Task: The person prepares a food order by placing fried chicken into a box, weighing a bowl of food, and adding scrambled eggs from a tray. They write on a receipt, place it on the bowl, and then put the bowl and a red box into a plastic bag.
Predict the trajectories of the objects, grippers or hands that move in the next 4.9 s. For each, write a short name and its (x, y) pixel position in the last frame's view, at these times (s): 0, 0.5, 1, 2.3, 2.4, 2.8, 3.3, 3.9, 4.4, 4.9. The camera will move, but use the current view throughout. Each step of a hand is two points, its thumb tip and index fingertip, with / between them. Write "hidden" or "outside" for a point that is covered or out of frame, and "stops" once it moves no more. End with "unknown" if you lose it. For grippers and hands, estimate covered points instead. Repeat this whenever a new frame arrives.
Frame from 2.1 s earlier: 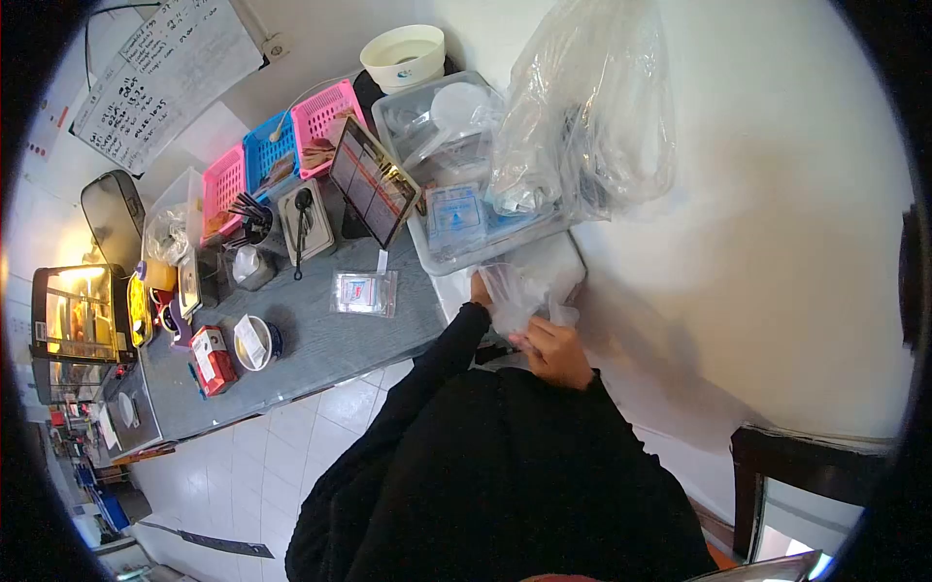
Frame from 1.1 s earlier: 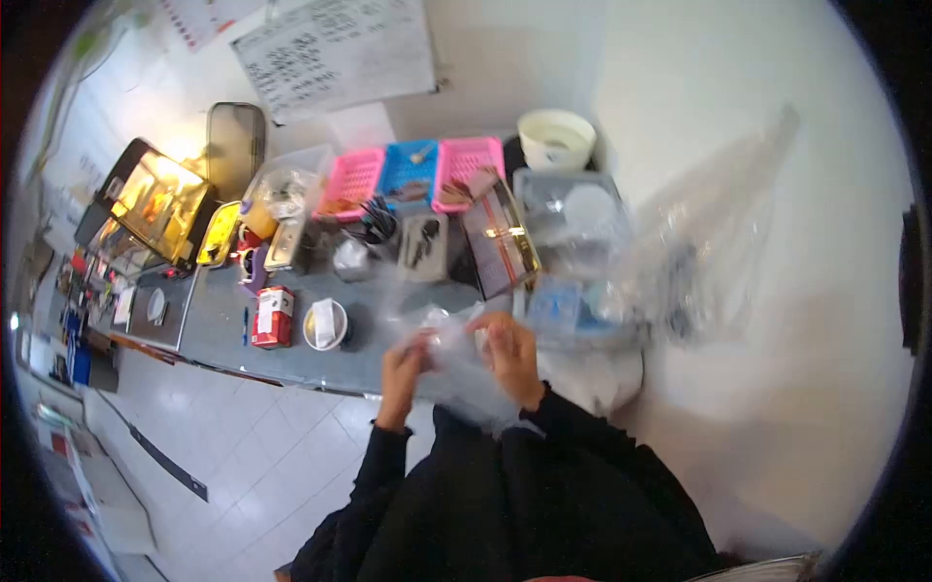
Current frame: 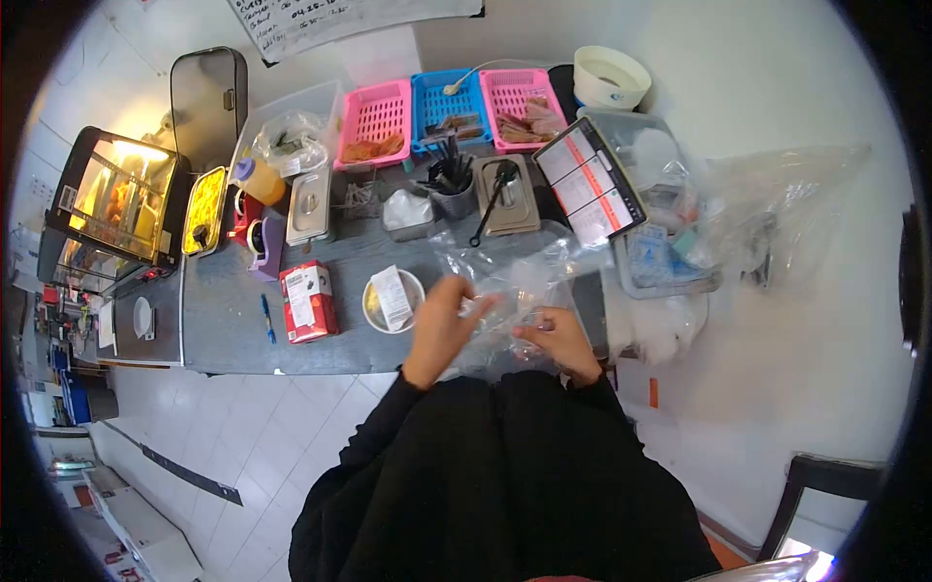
clear plastic bag: (510, 291) (481, 300) (472, 281) (517, 321) (525, 327) (512, 311) (418, 304) (422, 339) (437, 333) (427, 312)
left hand: (492, 302)/(470, 299) (412, 300)/(403, 293) (380, 281)/(375, 281) (505, 354)/(520, 349) (515, 361)/(527, 358) (447, 330)/(450, 329) (382, 323)/(365, 307) (395, 368)/(382, 359) (422, 331)/(414, 311) (406, 279)/(374, 254)
right hand: (518, 330)/(527, 335) (558, 292)/(565, 301) (578, 262)/(584, 268) (545, 316)/(549, 305) (543, 319)/(550, 308) (574, 279)/(584, 290) (408, 256)/(409, 252) (393, 189)/(398, 191) (404, 167)/(400, 155) (392, 212)/(393, 194)

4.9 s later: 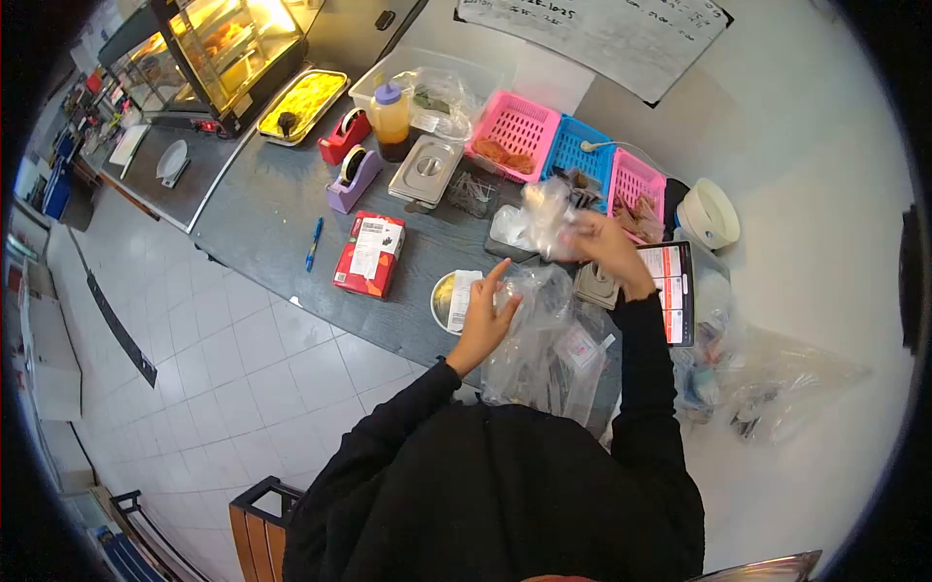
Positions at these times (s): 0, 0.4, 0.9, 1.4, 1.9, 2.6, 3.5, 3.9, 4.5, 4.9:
clear plastic bag: (524, 338) (518, 350) (503, 357) (490, 372) (477, 347) (493, 374) (492, 366) (485, 346) (459, 335) (448, 314)
paper bowl of food: (459, 301) (459, 301) (459, 301) (459, 301) (459, 301) (459, 301) (468, 294) (492, 326) (486, 325) (453, 319)
white paper receipt: (465, 298) (465, 298) (465, 298) (465, 298) (465, 298) (465, 298) (471, 291) (503, 323) (486, 325) (456, 314)
small clear plastic pouch: (549, 215) (524, 256) (504, 190) (523, 209) (523, 209) (504, 199) (518, 219) stops
left hand: (520, 299)/(505, 261) (513, 288)/(510, 284) (483, 320)/(482, 321) (475, 323)/(463, 316) (448, 298)/(450, 295) (440, 363)/(439, 363) (471, 338)/(448, 306) (451, 306)/(453, 312) (423, 305)/(417, 291) (414, 318)/(409, 288)
right hand: (562, 242)/(562, 226) (529, 279)/(534, 272) (515, 228)/(511, 224) (488, 319)/(478, 297) (520, 382)/(520, 376) (504, 222)/(507, 216) (489, 275)/(479, 274) (524, 299)/(499, 304) (510, 310)/(510, 312) (481, 295)/(485, 297)

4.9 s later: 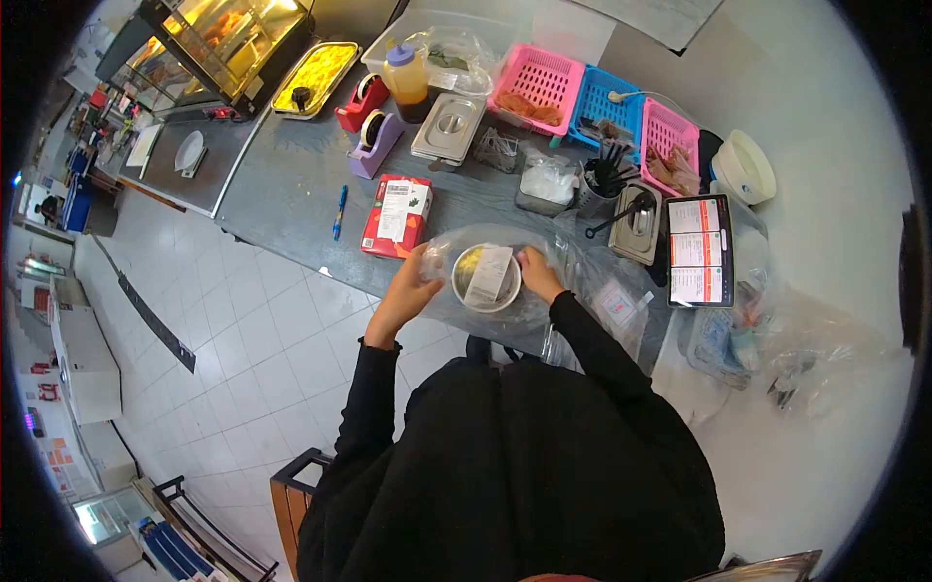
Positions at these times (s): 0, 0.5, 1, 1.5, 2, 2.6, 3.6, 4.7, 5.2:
clear plastic bag: (481, 274) (463, 274) (471, 264) (469, 265) (505, 249) (495, 276) (425, 178) (443, 290) (482, 293)
paper bowl of food: (486, 278) (485, 270) (484, 265) (484, 265) (484, 265) (484, 265) (523, 221) (463, 288) (465, 283)
left hand: (443, 279)/(437, 248) (394, 277)/(388, 264) (349, 228)/(339, 232) (373, 239)/(370, 250) (546, 255)/(514, 202) (580, 350)/(598, 299) (470, 140)/(486, 181) (464, 298)/(453, 282) (464, 290)/(465, 277)
right hand: (513, 253)/(519, 255) (508, 259)/(507, 263) (554, 278)/(584, 252) (575, 237)/(573, 215) (560, 216)/(585, 184) (456, 278)/(462, 237) (516, 273)/(574, 204) (520, 112)/(520, 114) (485, 267)/(483, 261)

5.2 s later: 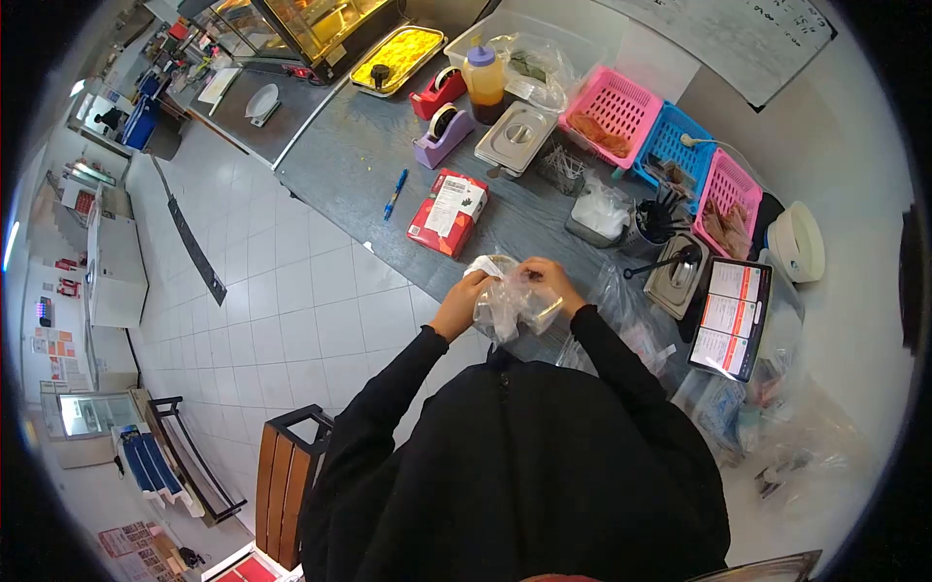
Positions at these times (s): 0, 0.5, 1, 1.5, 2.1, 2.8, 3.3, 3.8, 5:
clear plastic bag: (510, 306) (493, 252) (488, 251) (483, 252) (489, 251) (540, 280) stops
clear plastic bag: (619, 327) (619, 327) (619, 327) (619, 327) (619, 327) (619, 327) (619, 327) (619, 327) (599, 360)
left hand: (493, 299)/(497, 286) (494, 276)/(486, 279) (503, 295)/(494, 286) (503, 294)/(503, 291) (509, 296)/(503, 291) (524, 316)/(510, 328) (625, 313)/(634, 295) (613, 332)/(622, 323) (591, 336)/(568, 337)
right hand: (519, 282)/(519, 275) (494, 299)/(491, 292) (511, 297)/(511, 292) (514, 292)/(512, 286) (516, 294)/(514, 289) (632, 337)/(640, 329) (674, 343)/(702, 330) (729, 319)/(756, 312) (657, 371)/(650, 378)

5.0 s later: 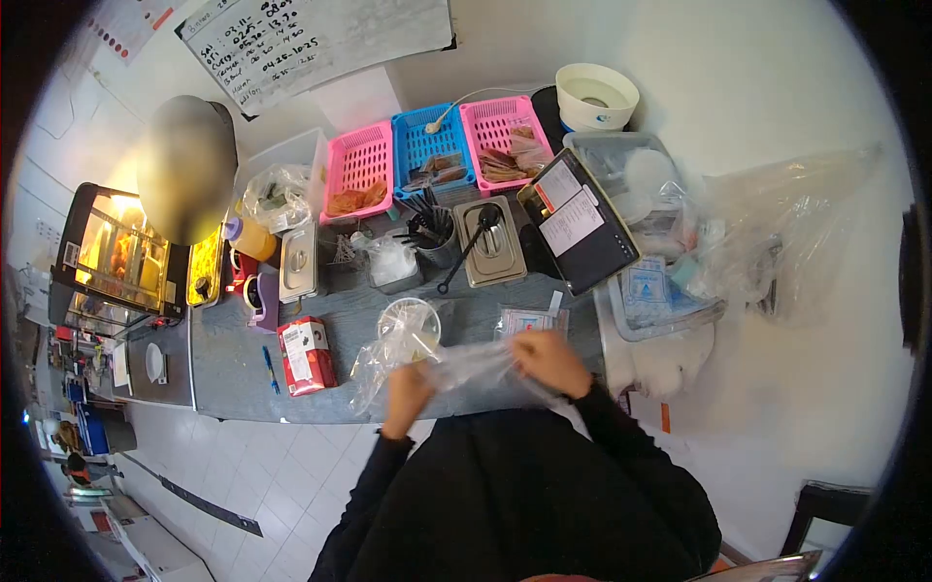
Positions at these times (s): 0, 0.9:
clear plastic bag: (478, 372) (498, 297)
left hand: (438, 367)/(427, 382) (475, 334)/(465, 318)
right hand: (510, 348)/(516, 355) (521, 275)/(529, 264)

